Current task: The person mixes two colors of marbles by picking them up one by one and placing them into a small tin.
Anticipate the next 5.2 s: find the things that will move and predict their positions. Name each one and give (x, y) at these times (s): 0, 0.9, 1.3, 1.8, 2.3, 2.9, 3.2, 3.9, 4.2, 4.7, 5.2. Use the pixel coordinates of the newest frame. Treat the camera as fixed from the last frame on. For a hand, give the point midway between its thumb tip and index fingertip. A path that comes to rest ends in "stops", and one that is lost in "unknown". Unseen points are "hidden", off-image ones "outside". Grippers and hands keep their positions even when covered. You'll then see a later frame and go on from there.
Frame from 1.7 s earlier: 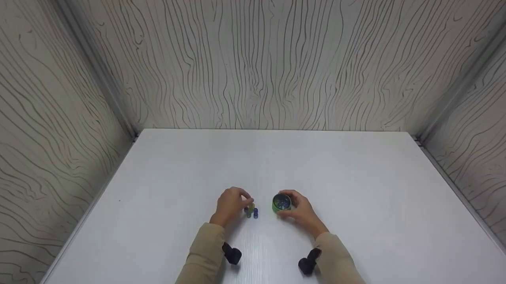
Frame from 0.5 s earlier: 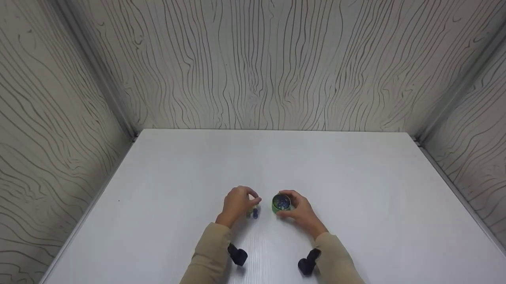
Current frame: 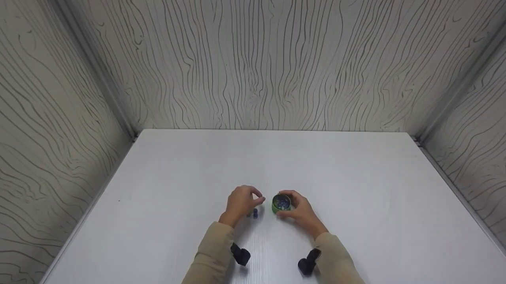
yellow-green glass marble: (264, 198) (271, 197) (274, 197) (277, 198) (278, 199) (279, 200) (279, 201) hidden hidden hidden hidden
left hand: (269, 205) (275, 204) (278, 204) (280, 204) (282, 206) (283, 207) (283, 208) (282, 207) (280, 206) (279, 205) (275, 204)

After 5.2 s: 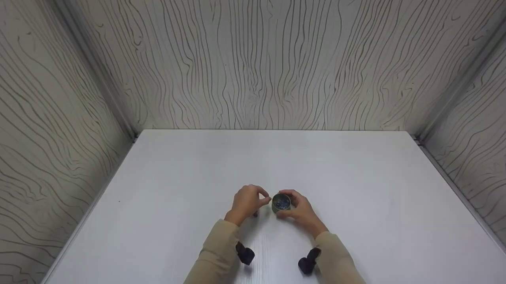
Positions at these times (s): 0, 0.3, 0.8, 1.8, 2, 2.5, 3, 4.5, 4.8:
left hand: (275, 204) (274, 204) (270, 204) (258, 206) (255, 207) (251, 209) (251, 212) stops

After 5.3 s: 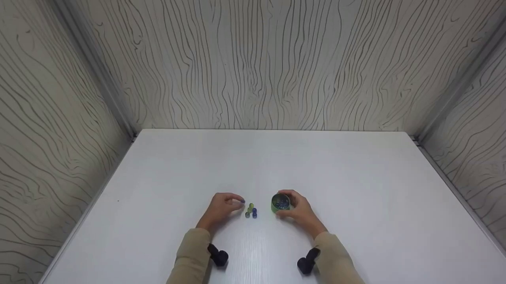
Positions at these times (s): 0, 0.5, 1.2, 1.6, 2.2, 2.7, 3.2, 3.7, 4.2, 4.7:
blue glass marble: (243, 201) (246, 198) (251, 196) (255, 195) (263, 193) (267, 193) (270, 193) (273, 194) (276, 194) (278, 195)
left hand: (250, 210) (253, 206) (258, 203) (263, 203) (271, 201) (274, 201) (277, 201) (279, 201) stops

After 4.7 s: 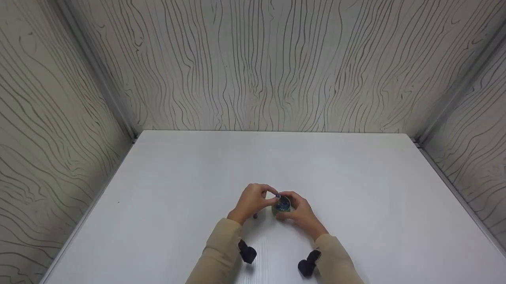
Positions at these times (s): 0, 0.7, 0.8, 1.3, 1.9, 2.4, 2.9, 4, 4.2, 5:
left hand: (283, 203) (285, 203) (285, 203) (282, 204) (277, 205) (271, 204) (265, 204) (256, 209) (254, 211) (253, 217)

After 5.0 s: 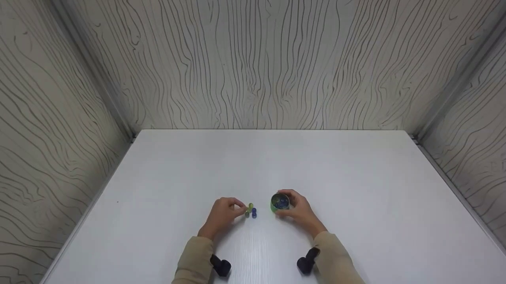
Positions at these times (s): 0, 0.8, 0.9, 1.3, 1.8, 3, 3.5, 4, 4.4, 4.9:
clear green glass marble: (247, 215) (248, 214) (248, 214) (248, 214) (248, 214) (247, 213) (249, 210) (251, 207) (254, 203) (261, 199)
left hand: (252, 215) (253, 220) (253, 220) (253, 221) (253, 222) (254, 220) (255, 216) (257, 214) (260, 210) (266, 206)

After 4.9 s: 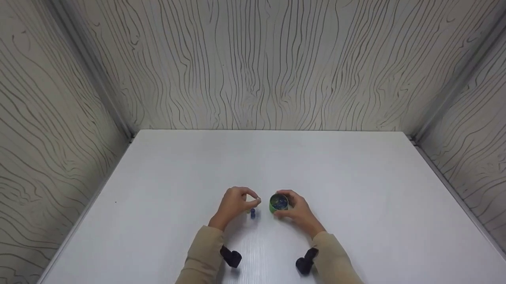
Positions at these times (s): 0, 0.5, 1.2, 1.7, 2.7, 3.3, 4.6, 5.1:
clear green glass marble: (259, 200) (265, 197) (271, 196) (273, 197) stops
left hand: (265, 206) (271, 203) (276, 203) (279, 203) stops

